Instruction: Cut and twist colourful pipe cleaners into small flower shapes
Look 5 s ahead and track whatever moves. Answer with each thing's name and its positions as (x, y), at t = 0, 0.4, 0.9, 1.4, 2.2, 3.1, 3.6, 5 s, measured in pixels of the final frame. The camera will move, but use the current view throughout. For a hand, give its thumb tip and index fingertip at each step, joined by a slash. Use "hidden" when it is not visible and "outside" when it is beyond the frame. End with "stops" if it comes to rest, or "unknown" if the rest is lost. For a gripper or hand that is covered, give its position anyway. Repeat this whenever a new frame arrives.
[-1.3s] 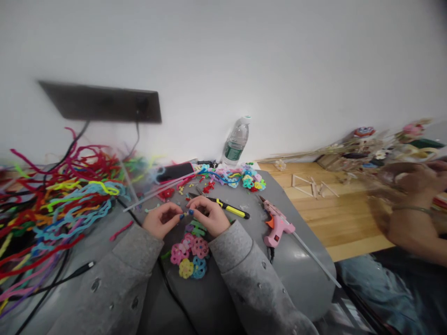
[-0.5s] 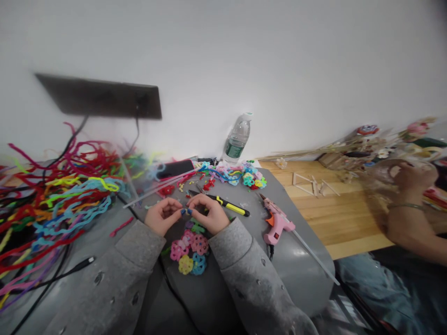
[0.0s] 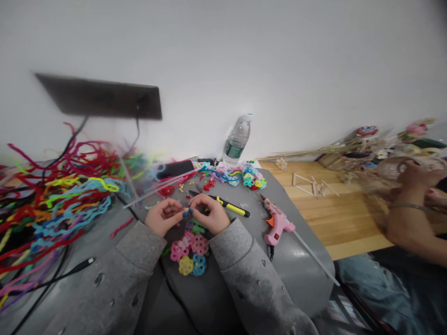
left hand: (188, 212)/(180, 208) (188, 211)/(177, 210) (189, 211)/(178, 211) (187, 210)/(180, 207) (186, 213)/(187, 212) (184, 210)/(181, 213) (189, 220)/(185, 223) (189, 215)/(182, 211)
right hand: (191, 210)/(192, 211) (192, 207)/(192, 208) (191, 210)/(190, 210) (191, 211)/(191, 211) (191, 208)/(191, 209) (213, 210)/(215, 200) (194, 220)/(190, 220) (196, 216)/(188, 212)

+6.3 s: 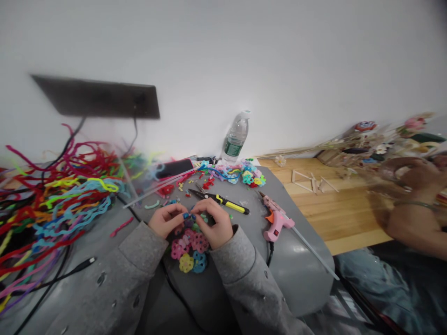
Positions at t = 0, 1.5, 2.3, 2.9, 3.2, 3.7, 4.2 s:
black and yellow wire cutters: (212, 197) (197, 220) (196, 223) (197, 225) (199, 221) (212, 201) (216, 197)
small yellow-green pipe cleaner piece: (189, 214) (170, 200) (169, 200) (172, 201) (174, 201) (177, 202) (182, 205)
left hand: (190, 213)/(187, 216) (176, 202)/(171, 205) (176, 202)/(170, 204) (174, 203)/(171, 205) (175, 203)/(174, 206) (178, 204)/(177, 204) (183, 208)/(182, 208)
right hand: (199, 213)/(193, 213) (196, 234)/(202, 219) (194, 241)/(200, 227) (195, 241)/(201, 228) (197, 237)/(203, 226) (211, 215)/(216, 195) (197, 210)/(191, 205)

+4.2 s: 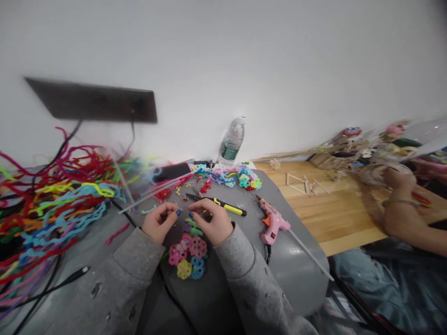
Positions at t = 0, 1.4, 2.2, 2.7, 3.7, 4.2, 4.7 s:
small yellow-green pipe cleaner piece: (180, 209) (198, 203) (196, 204) (192, 209) stops
left hand: (181, 212)/(180, 213) (180, 213)/(182, 213) (185, 216)/(187, 218) (187, 211)/(189, 211) (191, 212)/(185, 211) (190, 210)/(183, 209) (191, 211)/(185, 207)
right hand: (196, 214)/(189, 209) (200, 203)/(199, 205) (198, 206)/(196, 208) (196, 207)/(195, 210) (195, 210)/(192, 211) (193, 212)/(192, 208) (192, 212)/(192, 206)

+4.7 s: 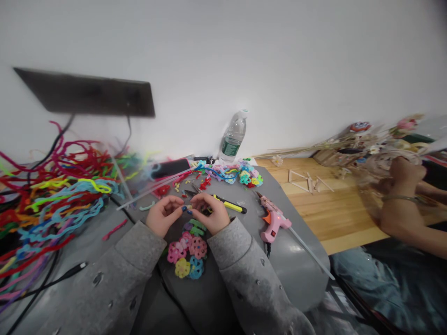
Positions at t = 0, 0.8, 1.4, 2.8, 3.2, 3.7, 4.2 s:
left hand: (189, 208)/(183, 204) (188, 211)/(188, 206) (189, 212)/(188, 211) (164, 194)/(169, 195) (175, 203)/(175, 199) (185, 211)/(187, 211) (187, 210)/(185, 213)

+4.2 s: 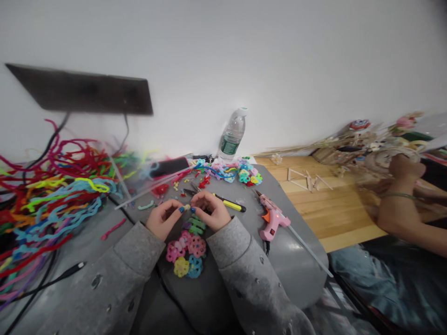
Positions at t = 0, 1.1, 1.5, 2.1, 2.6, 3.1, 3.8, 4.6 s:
pink hot glue gun: (274, 216) (274, 216) (274, 216) (281, 213) (256, 210) (249, 221) (226, 228) (225, 228)
right hand: (190, 209)/(192, 203) (225, 223)/(222, 223) (254, 218)/(247, 216) (275, 225)/(271, 227) (258, 238)/(251, 231) (247, 239)/(226, 235) (224, 243)/(211, 247) (222, 243)/(209, 244)

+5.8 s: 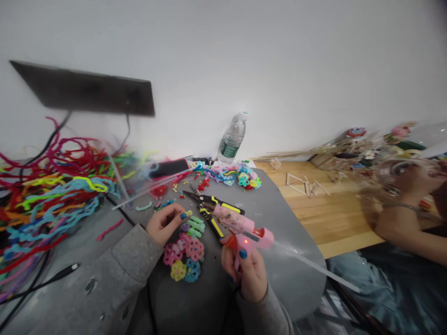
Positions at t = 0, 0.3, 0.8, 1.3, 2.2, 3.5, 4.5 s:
pink hot glue gun: (246, 233) (281, 214) (276, 213) (272, 216) stops
small yellow-green pipe cleaner piece: (189, 213) (188, 212) (187, 212) (189, 212) (190, 214) (196, 228) (196, 227)
left hand: (186, 213)/(184, 219) (185, 214)/(184, 218) (185, 213)/(184, 216) (186, 214)/(185, 215) (187, 215)/(186, 217) (192, 229)/(190, 235) (193, 227)/(190, 233)
right hand: (242, 246)/(224, 244) (266, 226)/(265, 227) (269, 218)/(269, 226) (256, 225)/(258, 227) (230, 223)/(227, 223) (203, 229)/(199, 231) (203, 227)/(201, 228)

